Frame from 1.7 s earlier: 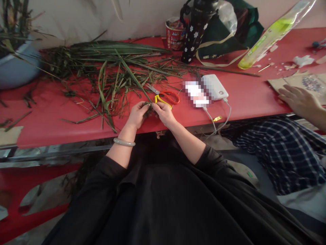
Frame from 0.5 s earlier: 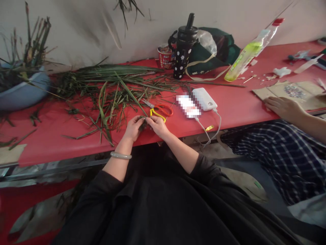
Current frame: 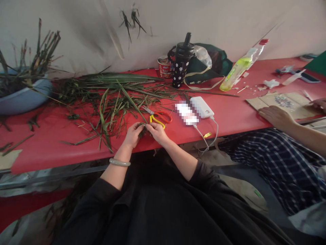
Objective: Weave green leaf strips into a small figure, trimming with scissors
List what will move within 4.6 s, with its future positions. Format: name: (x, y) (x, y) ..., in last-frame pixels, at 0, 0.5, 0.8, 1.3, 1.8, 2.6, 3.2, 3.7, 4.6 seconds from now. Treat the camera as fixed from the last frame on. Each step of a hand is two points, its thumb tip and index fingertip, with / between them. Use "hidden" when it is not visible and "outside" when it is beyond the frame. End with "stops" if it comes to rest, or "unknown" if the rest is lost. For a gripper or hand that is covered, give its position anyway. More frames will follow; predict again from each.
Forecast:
right hand: (146, 125)/(149, 131) (146, 125)/(149, 132) (146, 125)/(149, 133) (146, 126)/(149, 133) (146, 127)/(148, 134) (146, 128)/(147, 133) (145, 128)/(147, 133) (145, 127)/(149, 133) (147, 127)/(145, 125)

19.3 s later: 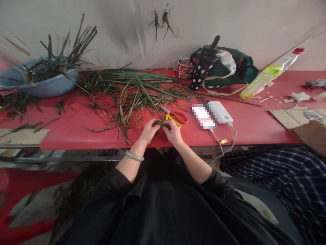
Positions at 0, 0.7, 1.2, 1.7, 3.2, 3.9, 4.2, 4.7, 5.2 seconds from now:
small woven green leaf figure: (162, 124) (163, 125) (163, 125) (164, 126) (167, 129) (169, 126) (169, 125) (168, 125) (172, 124)
left hand: (161, 125)/(161, 122) (162, 126)/(162, 123) (162, 126)/(162, 124) (162, 127)/(164, 124) (164, 126)/(164, 126) (163, 128)/(165, 127) (163, 128)/(165, 127) (163, 128)/(163, 129) (153, 123)/(153, 124)
right hand: (164, 127)/(162, 124) (167, 126)/(164, 127) (166, 126)/(164, 126) (168, 127)/(167, 125) (166, 126)/(165, 125) (168, 122)/(168, 123) stops

